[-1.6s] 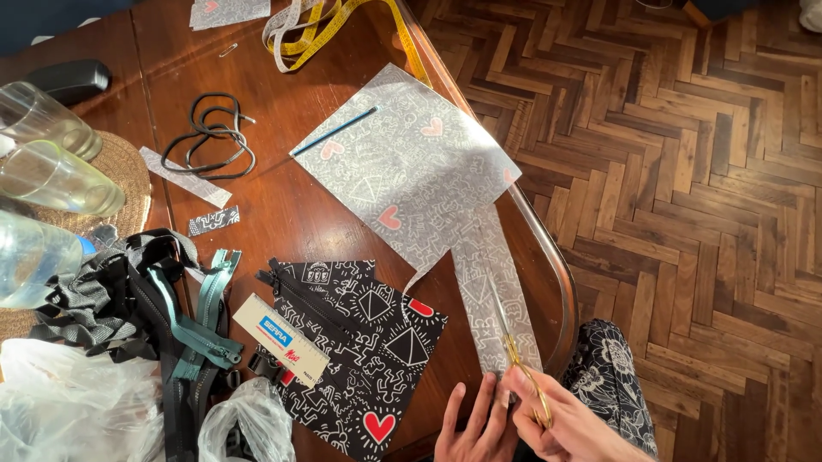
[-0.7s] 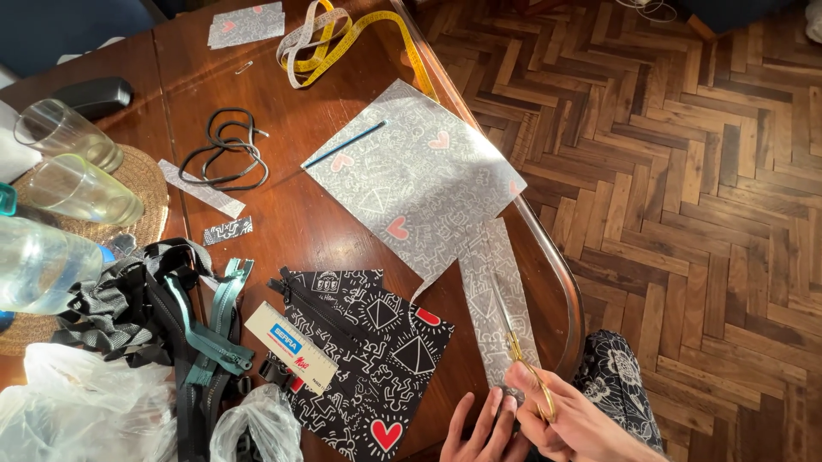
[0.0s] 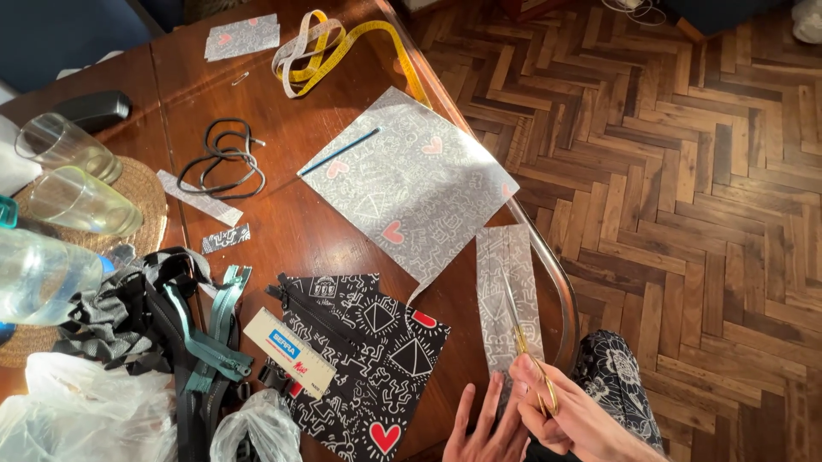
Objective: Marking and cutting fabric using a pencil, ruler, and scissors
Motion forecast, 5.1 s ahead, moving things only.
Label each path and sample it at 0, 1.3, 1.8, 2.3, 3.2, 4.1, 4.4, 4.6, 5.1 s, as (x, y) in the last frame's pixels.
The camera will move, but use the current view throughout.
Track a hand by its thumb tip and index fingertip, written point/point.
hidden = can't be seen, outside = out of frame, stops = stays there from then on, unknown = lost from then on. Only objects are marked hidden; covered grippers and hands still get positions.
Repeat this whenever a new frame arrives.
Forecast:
gold-handled scissors: (521, 344) (520, 329) (518, 313) (514, 300) (511, 278) (546, 258) (588, 219) (556, 247) (530, 276)
large grey patterned fabric sheet: (408, 182) (408, 182) (408, 182) (408, 182) (408, 182) (408, 182) (408, 182) (408, 182) (404, 156)
grey patterned fabric strip: (503, 305) (500, 302) (500, 304) (498, 307) (498, 316) (489, 331) (495, 344) (475, 340) (458, 386)
grey patterned fabric strip: hidden hidden hidden hidden hidden (521, 327) (529, 329) (497, 332) (497, 332)
left hand: (535, 425)/(537, 390) (536, 419)/(538, 398) (539, 408)/(536, 397) (535, 408)/(537, 397) (536, 409)/(539, 401) (536, 422)/(535, 410) (526, 424)/(525, 418) (519, 423)/(511, 396) (399, 259)/(388, 246)
right hand: (519, 357)/(520, 392) (518, 343)/(496, 358) (515, 335)/(500, 351) (514, 316)/(493, 337) (508, 295)/(499, 304) (544, 301)/(533, 305) (581, 270)/(564, 256) (555, 289)/(534, 282) (531, 317)/(498, 321)

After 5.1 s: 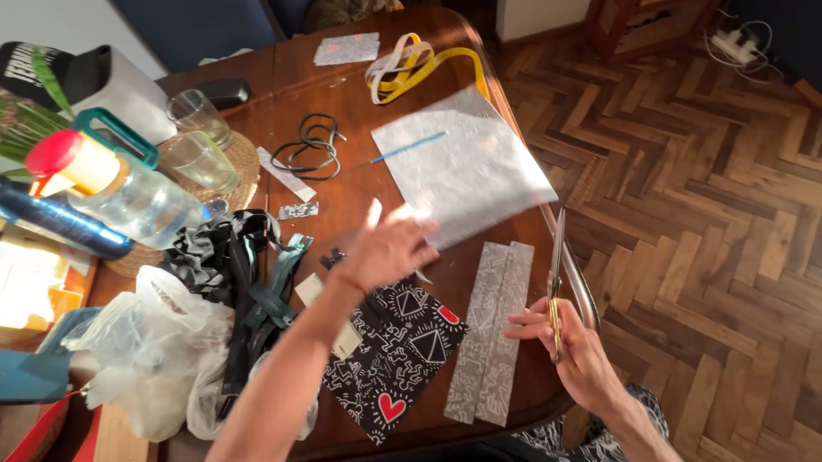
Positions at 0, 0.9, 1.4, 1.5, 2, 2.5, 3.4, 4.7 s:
gold-handled scissors: (555, 290) (451, 152) (431, 168) stops
large grey patterned fabric sheet: (464, 164) (433, 145) stops
blue pencil: (408, 146) (386, 106) stops
black fabric with red hearts: (390, 349) (405, 321) (440, 312) (435, 321) (435, 321) (435, 321) (434, 319) (406, 283)
white card ruler with blue logo: (329, 317) (329, 317) (372, 283) (376, 283) (378, 276) (378, 273) (323, 258) (323, 258)
short black zipper: (359, 290) (359, 290) (391, 266) (391, 266) (379, 256) (351, 235) (339, 222) (339, 222)
black plastic buckle: (313, 324) (313, 324) (313, 324) (313, 324) (304, 311) (299, 314) (287, 323) (287, 323)
narrow black patterned fabric scrap: hidden hidden hidden hidden hidden hidden (305, 335) (327, 374)
left hand: (439, 251)/(433, 241) (433, 430)/(418, 379) (434, 402)/(436, 360) (409, 374)/(408, 344) (318, 331)/(310, 317) (353, 289)/(356, 279) (406, 376)/(395, 330) (408, 396)/(378, 363)
right hand: (548, 328)/(518, 329) (460, 183)/(481, 171) (430, 237)/(427, 218) (410, 263)/(411, 242) (398, 272)/(393, 251) (376, 230)/(367, 216) (462, 317)/(443, 260) (459, 325)/(451, 282)

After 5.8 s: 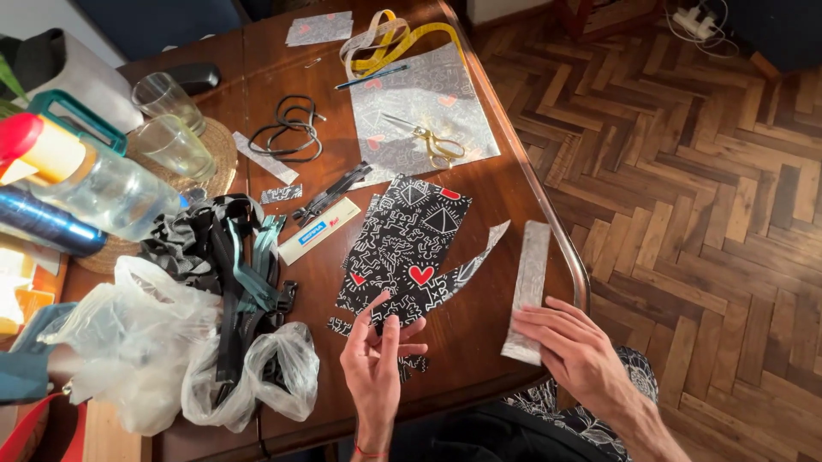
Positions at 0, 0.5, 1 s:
grey patterned fabric strip: (457, 277) (496, 312) (512, 300)
grey patterned fabric strip: (528, 291) (520, 267) (520, 307)
black fabric with red hearts: (405, 250) (405, 250) (421, 250)
left hand: (393, 318)/(389, 293) (473, 376)/(480, 343) (432, 312)/(419, 278)
right hand: (524, 353)/(510, 328) (516, 321)/(494, 299) (524, 307)/(505, 285)

